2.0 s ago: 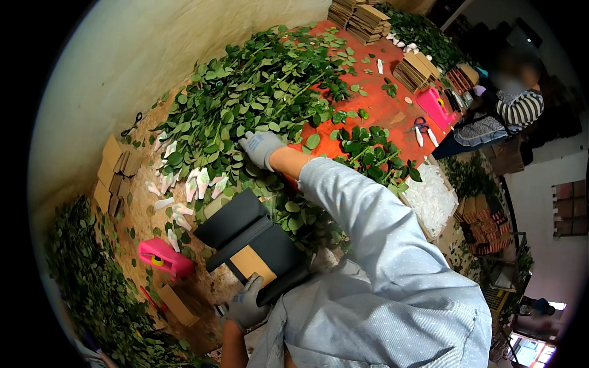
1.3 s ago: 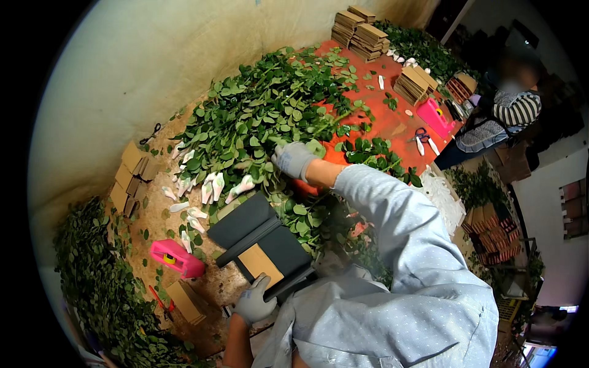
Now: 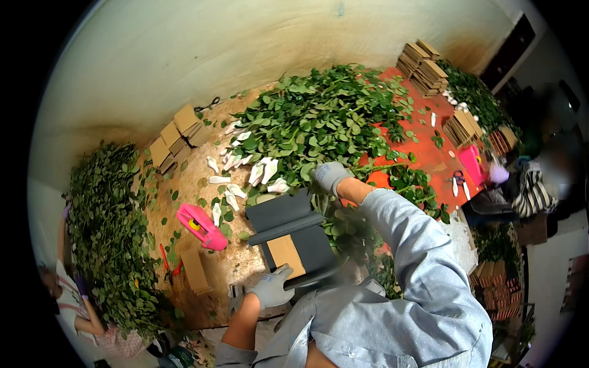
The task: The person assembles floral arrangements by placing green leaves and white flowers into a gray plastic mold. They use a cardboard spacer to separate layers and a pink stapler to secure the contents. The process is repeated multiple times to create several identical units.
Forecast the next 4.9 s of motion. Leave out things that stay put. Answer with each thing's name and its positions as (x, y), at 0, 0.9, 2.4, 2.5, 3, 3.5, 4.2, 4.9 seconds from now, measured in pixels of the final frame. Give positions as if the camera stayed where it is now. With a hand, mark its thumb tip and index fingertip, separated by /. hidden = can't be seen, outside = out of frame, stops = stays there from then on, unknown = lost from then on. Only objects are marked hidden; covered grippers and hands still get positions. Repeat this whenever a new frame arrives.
long-stemmed pink rose: hidden (306, 130) (336, 236) (338, 237) (342, 247) (340, 244) (341, 242) (347, 237)
white mesh bud sleeve: hidden hidden (273, 255) (274, 255) (289, 277) (291, 276) hidden hidden
left hand: (291, 291)/(289, 270) (295, 301)/(290, 275) (294, 290)/(293, 270) (295, 291)/(294, 272) (278, 293)/(281, 281) (280, 280)/(277, 278) (246, 325)/(243, 325) (294, 301)/(290, 279)
right hand: (320, 179)/(319, 177) (274, 140)/(274, 138) (315, 254)/(311, 247) (299, 255)/(293, 245) (302, 270)/(292, 266) (305, 267)/(294, 265) (301, 268)/(294, 266) (297, 268)/(294, 266)

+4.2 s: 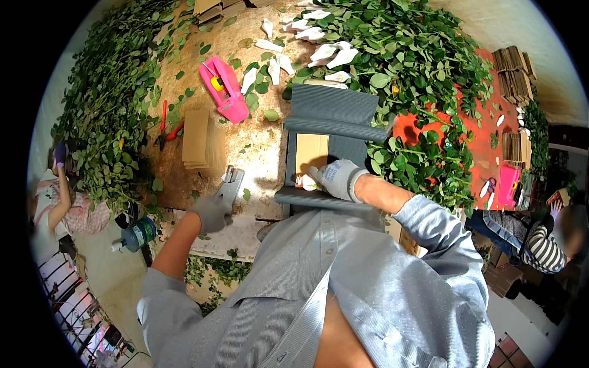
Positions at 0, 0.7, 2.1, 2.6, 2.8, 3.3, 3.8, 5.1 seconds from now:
long-stemmed pink rose: (379, 173) (389, 173) (383, 189) stops
long-stemmed pink rose: hidden hidden (409, 56) (508, 21) (485, 54) (551, 65) hidden outside
white mesh bud sleeve: hidden (345, 60) (363, 54) (525, 24) (445, 53) hidden hidden outside
left hand: (228, 219)/(224, 218) (302, 215)/(309, 187) (301, 200)/(311, 192) (307, 195)/(313, 191) (309, 193)/(312, 190) stops
right hand: (322, 179)/(313, 172) (317, 177)/(313, 173) (387, 46)/(384, 38) unknown

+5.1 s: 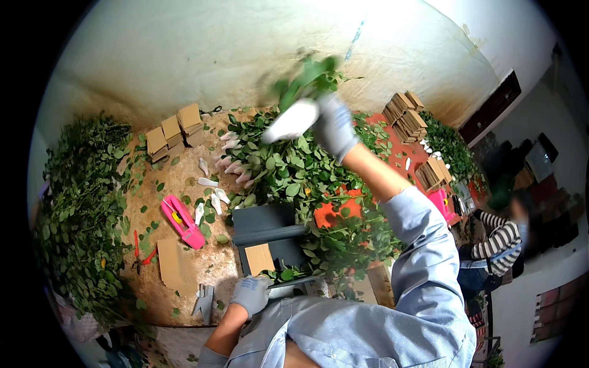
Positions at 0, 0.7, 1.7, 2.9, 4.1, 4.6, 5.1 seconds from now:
long-stemmed pink rose: (313, 83) (367, 73) (367, 165) (312, 257) (307, 255) (316, 253) (283, 260)
white mesh bud sleeve: (292, 121) (415, 66) (264, 188) (253, 274) (230, 260) stops
right hand: (315, 108)/(309, 97) (367, 76)/(367, 73) (334, 166)/(338, 162) (268, 273)/(262, 268) (269, 274)/(264, 269) (310, 259)/(309, 252) (289, 195)/(286, 189)

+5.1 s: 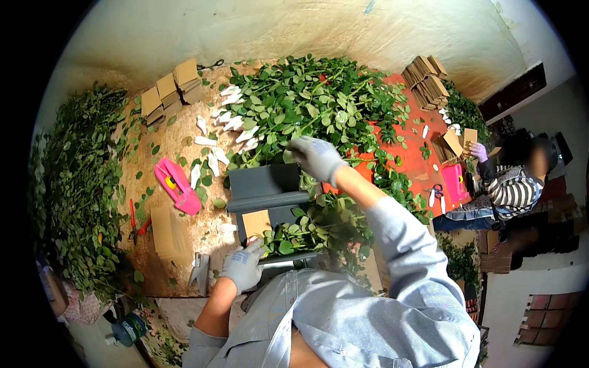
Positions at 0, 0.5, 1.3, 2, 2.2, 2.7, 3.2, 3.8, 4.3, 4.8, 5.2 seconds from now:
long-stemmed pink rose: hidden (298, 140) (310, 214) (308, 216) (306, 217) (306, 216) (304, 218) (308, 217) (300, 222) stops
white mesh bud sleeve: (248, 146) (250, 145) (251, 222) (251, 232) (251, 234) (243, 233) hidden hidden hidden hidden hidden
white mesh bud sleeve: hidden hidden (246, 135) (246, 135) (246, 135) (246, 135) (246, 135) (246, 135) (246, 135) (245, 135) (227, 181)
left hand: (259, 268)/(262, 251) (258, 269)/(264, 253) (260, 267)/(263, 250) (261, 270)/(263, 251) (260, 267)/(258, 246) (240, 237)/(237, 236) (217, 237)/(213, 233) (252, 255)/(255, 241) (248, 252)/(253, 246) stops
right hand: (293, 157)/(290, 150) (268, 147)/(270, 148) (304, 222)/(299, 217) (268, 230)/(258, 222) (269, 232)/(259, 224) (265, 227)/(259, 221) (262, 230)/(259, 227) (271, 228)/(266, 220) (315, 150)/(317, 149) (290, 138)/(291, 136) (314, 150)/(311, 144)

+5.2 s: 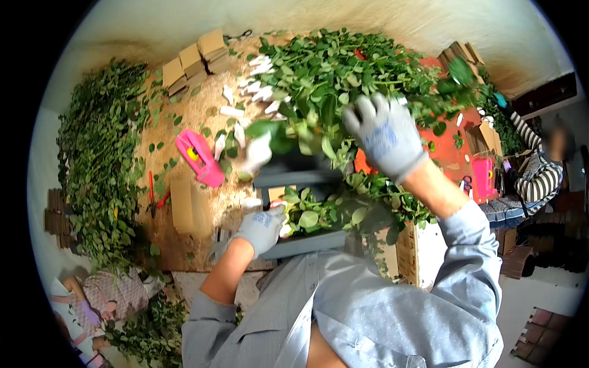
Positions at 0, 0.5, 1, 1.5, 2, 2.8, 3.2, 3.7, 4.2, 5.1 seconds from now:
long-stemmed pink rose: (354, 120) (342, 190) (344, 186) (342, 194) (335, 194) (335, 192) (335, 190) (334, 190) (332, 188) (350, 186)
white mesh bud sleeve: (258, 153) (275, 197) (279, 191) (276, 194) (270, 198) (272, 196) (234, 202) (241, 210) stops
left hand: (276, 228)/(283, 221) (275, 227)/(284, 215) (276, 225)/(285, 215) (273, 228)/(280, 218) (274, 226)/(283, 215) (256, 201)/(258, 199) (230, 214)/(229, 209) (284, 228)/(290, 217) (283, 227)/(288, 221) (288, 227)/(294, 217)
right hand: (356, 126)/(352, 119) (337, 193)/(339, 189) (339, 190)/(341, 183) (293, 204)/(293, 196) (288, 198)/(287, 191) (292, 193)/(288, 188) (292, 194)/(285, 186) (294, 202)/(286, 188) (288, 200)/(286, 192) (345, 192)/(328, 175)

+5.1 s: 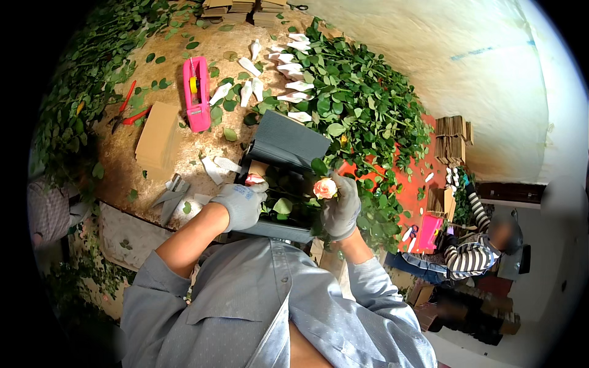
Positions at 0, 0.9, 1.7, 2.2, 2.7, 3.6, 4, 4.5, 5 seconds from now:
long-stemmed pink rose: (345, 191) (313, 193) (323, 197) (325, 194) (325, 194) hidden hidden hidden hidden
long-stemmed pink rose: hidden hidden hidden (354, 154) (340, 149) (324, 194) (327, 197) (325, 198) (368, 193)
white mesh bud sleeve: (300, 116) (300, 116) (300, 116) (300, 116) (295, 116) (264, 168) (265, 170) (251, 161) (287, 140)
left hand: (256, 206)/(262, 198) (252, 206)/(258, 197) (247, 195)/(255, 183) (245, 195)/(255, 182) (246, 198)/(256, 184) (248, 195)/(254, 184) (247, 196)/(252, 188) (248, 198)/(260, 186) (247, 197)/(253, 186)
right hand: (331, 194)/(333, 173) (267, 182)/(263, 169) (280, 191)/(279, 180) (326, 191)/(329, 186) (329, 152)/(329, 147) (319, 192)/(319, 186) (290, 197)/(290, 185) (264, 177)/(269, 176) (309, 170)/(320, 158)

